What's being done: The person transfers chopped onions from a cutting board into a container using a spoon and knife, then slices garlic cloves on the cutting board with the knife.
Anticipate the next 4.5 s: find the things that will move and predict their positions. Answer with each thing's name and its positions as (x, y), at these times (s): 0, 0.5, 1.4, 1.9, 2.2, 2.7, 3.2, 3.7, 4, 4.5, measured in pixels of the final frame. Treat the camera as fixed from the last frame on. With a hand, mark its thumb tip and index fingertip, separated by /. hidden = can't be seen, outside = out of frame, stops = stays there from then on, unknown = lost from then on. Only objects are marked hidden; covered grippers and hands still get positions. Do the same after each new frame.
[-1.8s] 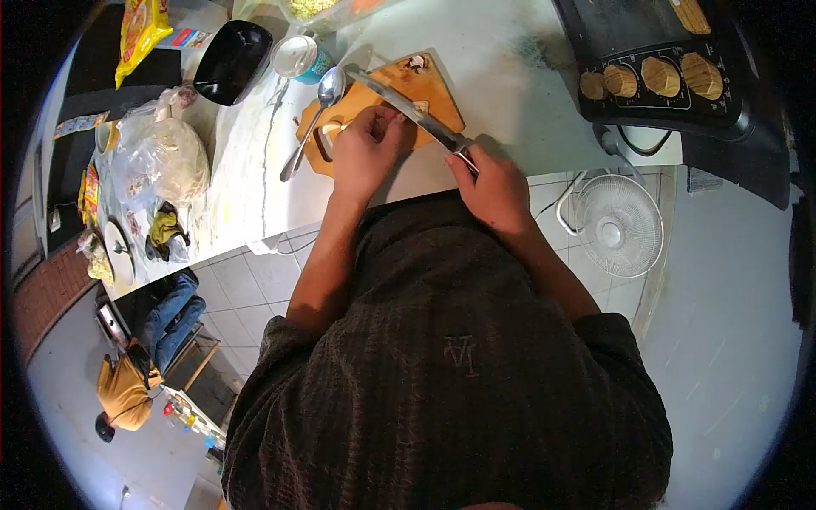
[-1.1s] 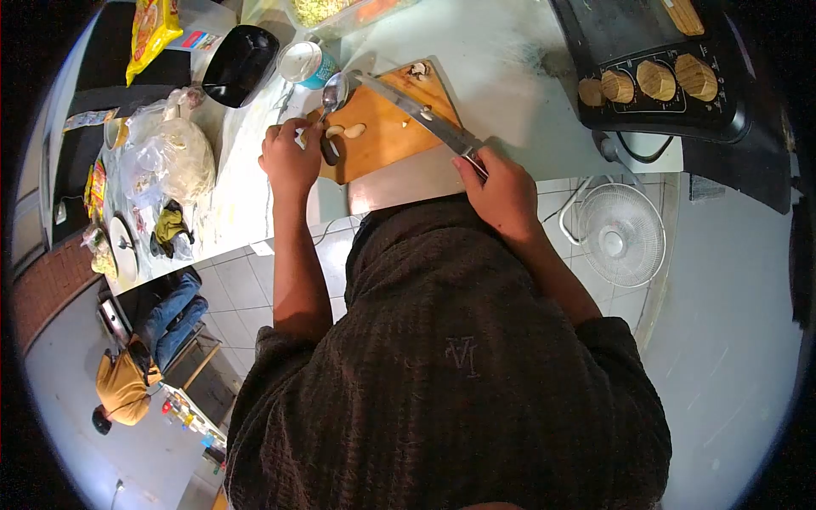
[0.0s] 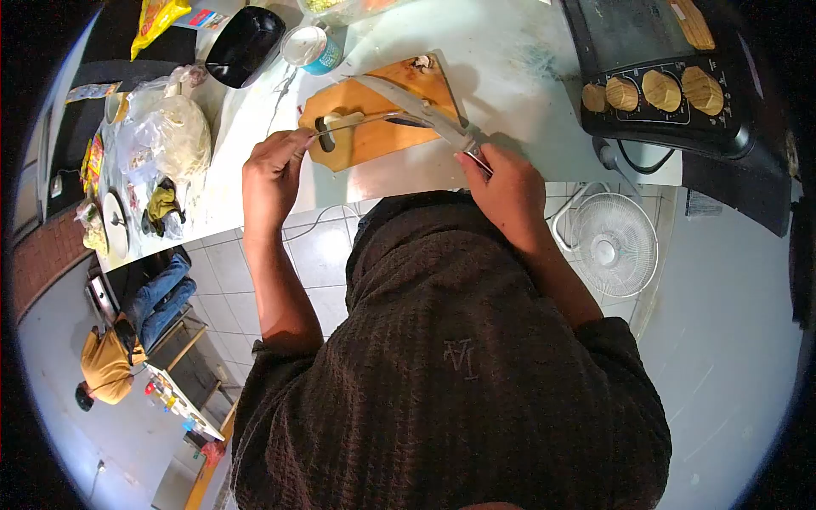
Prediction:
long kitchen knife: (428, 115) (423, 128) (441, 119) (443, 104) (442, 103) (423, 116) (404, 132) (417, 116) (412, 121) (407, 126)
metal spoon: (363, 121) (355, 103) (362, 130) (334, 115) (307, 106) (302, 117) (302, 121) (307, 111) stops
peeled garlic clove: (352, 119) (352, 119) (352, 119) (352, 119) (352, 119) (352, 119) (352, 119) (355, 119) (376, 117) (377, 113)
left hand: (303, 143)/(309, 136) (309, 125)/(316, 115) (312, 156)/(320, 143) (289, 143)/(295, 136) (272, 143)/(273, 138) (283, 145)/(287, 146) (300, 150)/(295, 143) (348, 131)/(346, 121) (373, 128)/(367, 126) (375, 120)/(367, 123)
right hand: (462, 158)/(484, 164) (459, 169)/(481, 174) (496, 156)/(499, 189) (486, 140)/(495, 168) (481, 146)/(486, 171) (458, 155)/(465, 177) (437, 174)/(450, 196) (445, 166)/(458, 185) (441, 168)/(453, 183) (433, 169)/(450, 183)

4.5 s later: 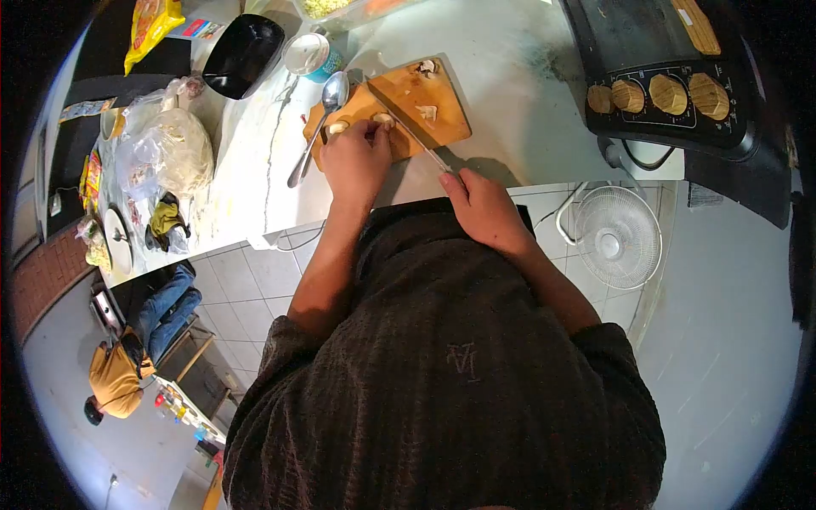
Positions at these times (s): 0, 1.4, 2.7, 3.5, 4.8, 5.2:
long kitchen knife: (416, 134) (412, 120) stops
right hand: (444, 177)/(461, 190) (432, 167)/(447, 180) (431, 168)/(444, 180) (425, 158)/(439, 170) (425, 163)/(441, 176) (432, 163)/(448, 176)

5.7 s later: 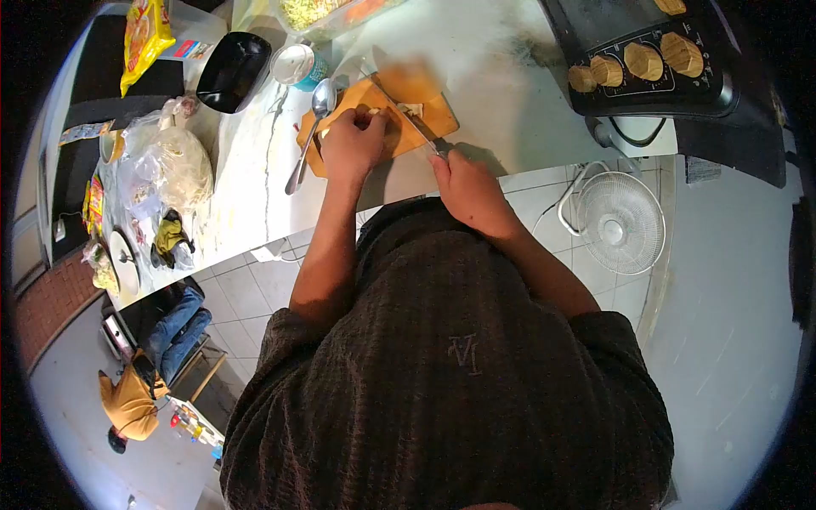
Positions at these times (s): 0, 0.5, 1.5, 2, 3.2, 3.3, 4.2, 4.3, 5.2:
left hand: (381, 116)/(366, 126) (375, 115)/(365, 114) (383, 107)/(377, 111) stops
right hand: (434, 158)/(449, 170) (427, 157)/(443, 170) (431, 153)/(447, 169) (431, 151)/(444, 168) (424, 150)/(438, 165) (423, 149)/(437, 164) (423, 149)/(437, 161) (428, 152)/(444, 164) (417, 147)/(432, 163)

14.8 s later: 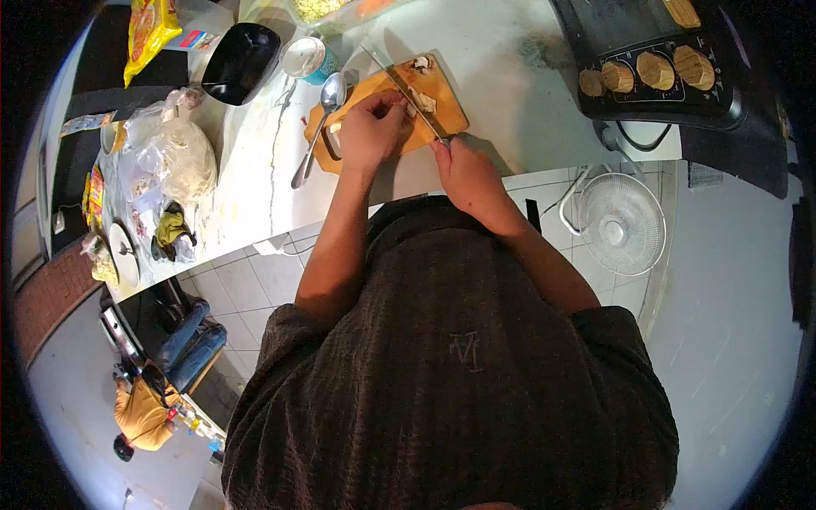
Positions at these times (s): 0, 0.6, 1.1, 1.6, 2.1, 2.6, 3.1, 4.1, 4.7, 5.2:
left hand: (401, 105)/(397, 104) (401, 106)/(396, 104) (401, 105)/(397, 105) (401, 105)/(398, 104) (403, 105)/(399, 107) (400, 105)/(397, 107) (397, 119)/(401, 100) (391, 126)/(388, 121) stops
right hand: (434, 145)/(450, 158) (447, 159)/(461, 173) (447, 154)/(459, 168) (437, 149)/(450, 167) (439, 150)/(453, 166) (436, 150)/(448, 168) (443, 148)/(456, 167) (437, 149)/(453, 163) (436, 147)/(452, 162) (441, 147)/(459, 164)

